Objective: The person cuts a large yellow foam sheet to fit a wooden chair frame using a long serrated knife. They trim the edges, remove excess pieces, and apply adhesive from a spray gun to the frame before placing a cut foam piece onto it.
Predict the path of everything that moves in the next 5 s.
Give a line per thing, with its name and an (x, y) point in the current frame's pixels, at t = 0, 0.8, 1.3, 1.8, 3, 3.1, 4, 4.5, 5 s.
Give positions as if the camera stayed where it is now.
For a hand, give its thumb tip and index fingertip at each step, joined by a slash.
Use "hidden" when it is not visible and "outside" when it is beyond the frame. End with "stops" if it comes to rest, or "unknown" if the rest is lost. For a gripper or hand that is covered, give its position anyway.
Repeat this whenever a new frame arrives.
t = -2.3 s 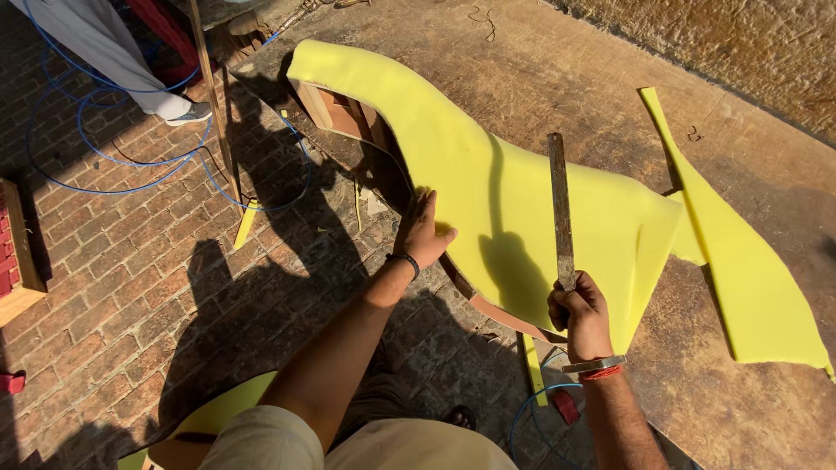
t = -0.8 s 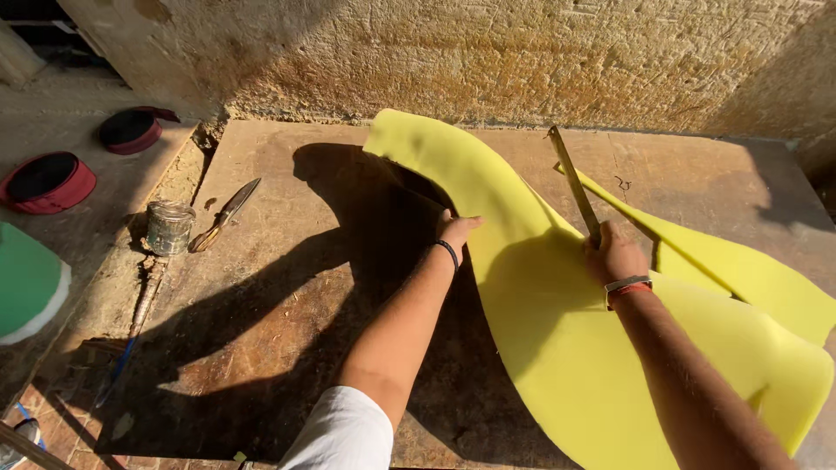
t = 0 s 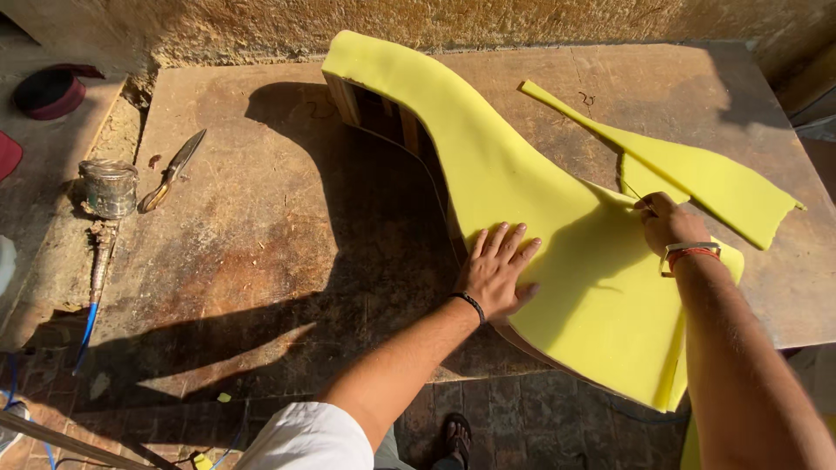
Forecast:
wooden chair frame covered in yellow foam: (529, 215) (465, 283) (338, 333) (339, 361) (311, 456) (315, 458) outside (320, 460) (311, 453)
long serrated metal blade: (636, 196) (571, 160) (289, 273) (276, 329) (475, 404) (467, 415) outside outside outside
left hand: (541, 284)/(536, 237) (391, 304)/(411, 285) (284, 398)/(313, 376) (252, 446)/(277, 417) outside outside outside outside outside
right hand: (643, 207)/(641, 201) (591, 251)/(567, 237) (355, 369)/(338, 351) (343, 408)/(336, 427) outside outside outside outside outside

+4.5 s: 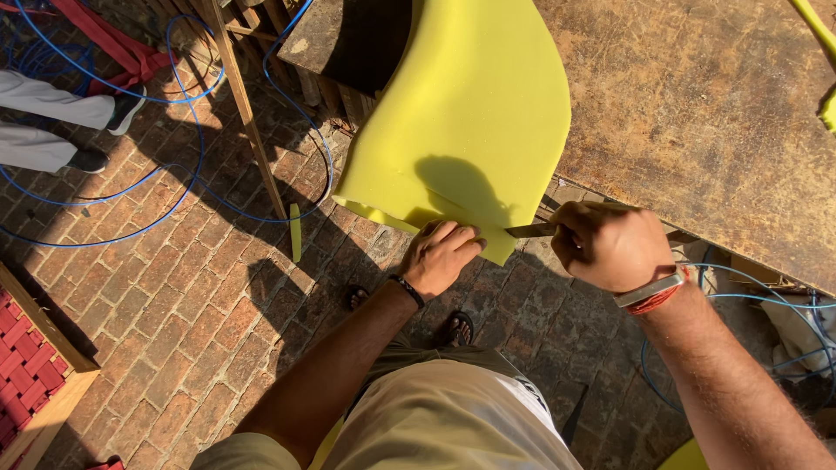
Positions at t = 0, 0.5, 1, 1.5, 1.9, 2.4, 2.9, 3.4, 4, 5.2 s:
wooden chair frame covered in yellow foam: (464, 115) (466, 99) (471, 78) (475, 93) stops
long serrated metal blade: (542, 230) (535, 211) (525, 217) (406, 159) (404, 154) (407, 183) (406, 189) (398, 184) (430, 207) (475, 238)
long tapered yellow foam strip: hidden (423, 227) (427, 186) (435, 196) (435, 199) (418, 193) (342, 156) (305, 143) (321, 170) (365, 201)
left hand: (463, 254)/(476, 247) (457, 261)/(464, 252) (405, 197)/(396, 183) (404, 207)/(398, 187) (384, 206)/(382, 190) (369, 194)/(361, 177) (324, 168)/(311, 157) (331, 177)/(311, 171) (332, 187)/(325, 182) (321, 195)/(316, 196)
right hand: (556, 229)/(555, 220) (609, 209)/(605, 201) (511, 285)/(509, 278) (432, 227)/(434, 223) (438, 225)/(441, 223) (437, 224)/(443, 213) (435, 220)/(440, 217) (442, 223)/(447, 223) (463, 234)/(469, 235) (521, 263)/(529, 264)

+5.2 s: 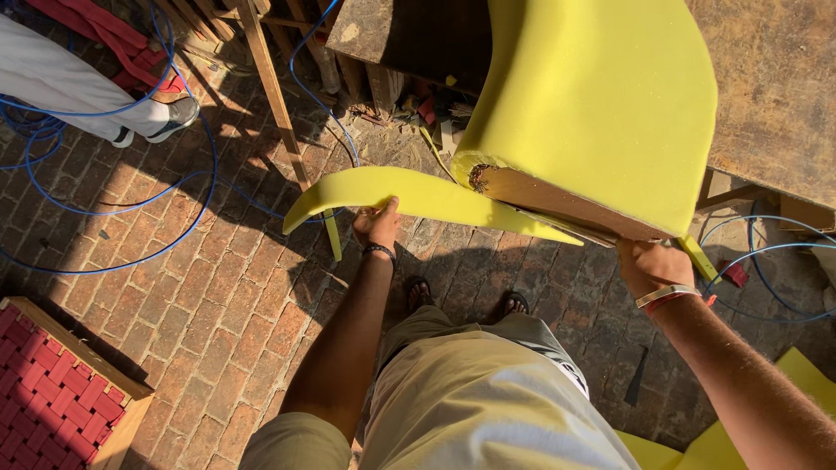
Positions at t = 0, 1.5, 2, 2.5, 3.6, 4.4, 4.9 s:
wooden chair frame covered in yellow foam: (594, 98) (594, 98) (594, 98) (629, 55) outside outside outside
long serrated metal blade: (562, 226) outside (610, 45) (728, 27) outside outside outside
long tapered yellow foam strip: (418, 195) (796, 67) (775, 100) stops
left hand: (392, 197)/(385, 199) (586, 127)/(581, 105) (442, 120)/(450, 133) (499, 137)/(514, 139) outside outside outside
right hand: (622, 249)/(626, 247) (823, 61)/(824, 57) (651, 106)/(639, 112) (768, 77)/(748, 82) (706, 28)/(710, 5) (477, 18)/(485, 15) outside

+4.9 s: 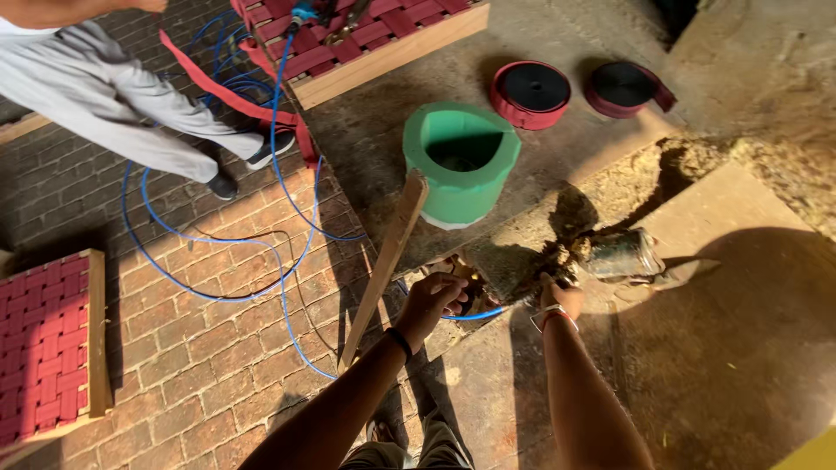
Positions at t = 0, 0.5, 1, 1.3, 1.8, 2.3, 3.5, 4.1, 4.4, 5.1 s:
glue-crusted metal spray gun: (584, 258) (589, 257) (593, 242) (569, 258) outside outside outside outside outside hidden
thin blue air hose: (470, 316) (473, 323) (475, 346) (462, 386) outside outside outside outside outside outside
left hand: (457, 286)/(462, 286) (446, 293)/(452, 294) (472, 312)/(473, 298) (508, 374)/(509, 344) outside outside outside outside outside outside
right hand: (543, 273)/(556, 286) (569, 274)/(577, 297) (569, 271)/(576, 270) (535, 294)/(544, 291) outside outside outside outside outside outside

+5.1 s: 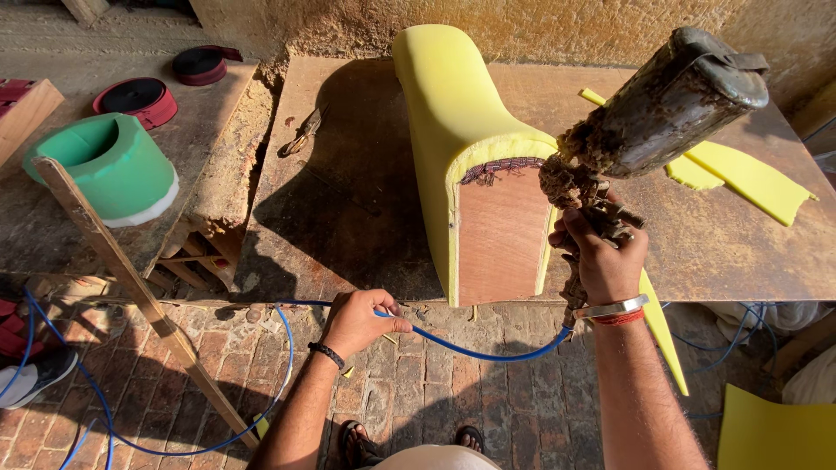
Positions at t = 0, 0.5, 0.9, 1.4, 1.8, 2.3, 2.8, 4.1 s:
glue-crusted metal spray gun: (614, 150) (669, 170) (673, 210) (657, 244) (679, 202) (626, 189) (558, 247) (659, 262)
thin blue air hose: (444, 343) (462, 345) (468, 369) (466, 392) (458, 364) (446, 366) (448, 406) (471, 416)
left hand: (410, 327)/(394, 317) (439, 327)/(424, 315) (453, 346)/(436, 330) (459, 370)/(443, 348) (440, 350)/(422, 335) (419, 353)/(402, 336) (425, 388)/(411, 362) (447, 392)/(433, 365)
right hand: (570, 210)/(576, 200) (619, 221)/(624, 213) (622, 258)/(622, 253) (613, 292)/(617, 281) (623, 255)/(635, 236) (575, 252)/(581, 232) (537, 310)/(536, 302) (610, 315)/(613, 298)

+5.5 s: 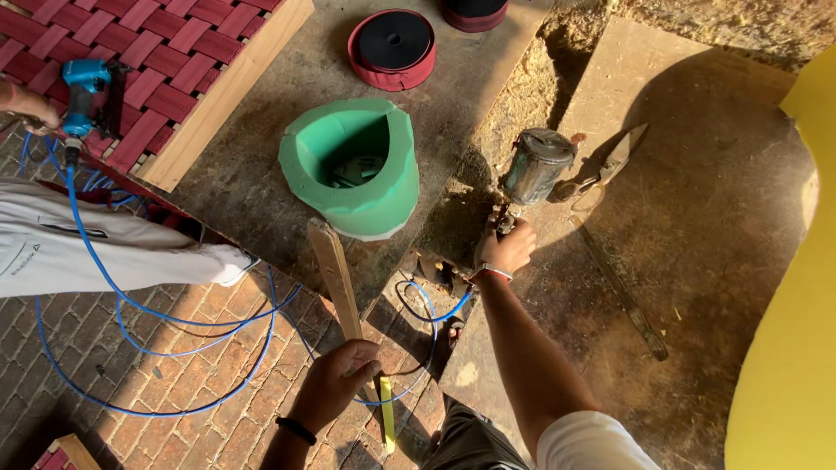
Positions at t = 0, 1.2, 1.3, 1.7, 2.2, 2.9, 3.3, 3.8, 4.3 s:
left hand: (376, 364)/(375, 349) outside outside outside outside outside outside outside outside
right hand: (490, 223)/(517, 224) outside outside outside outside outside outside outside outside

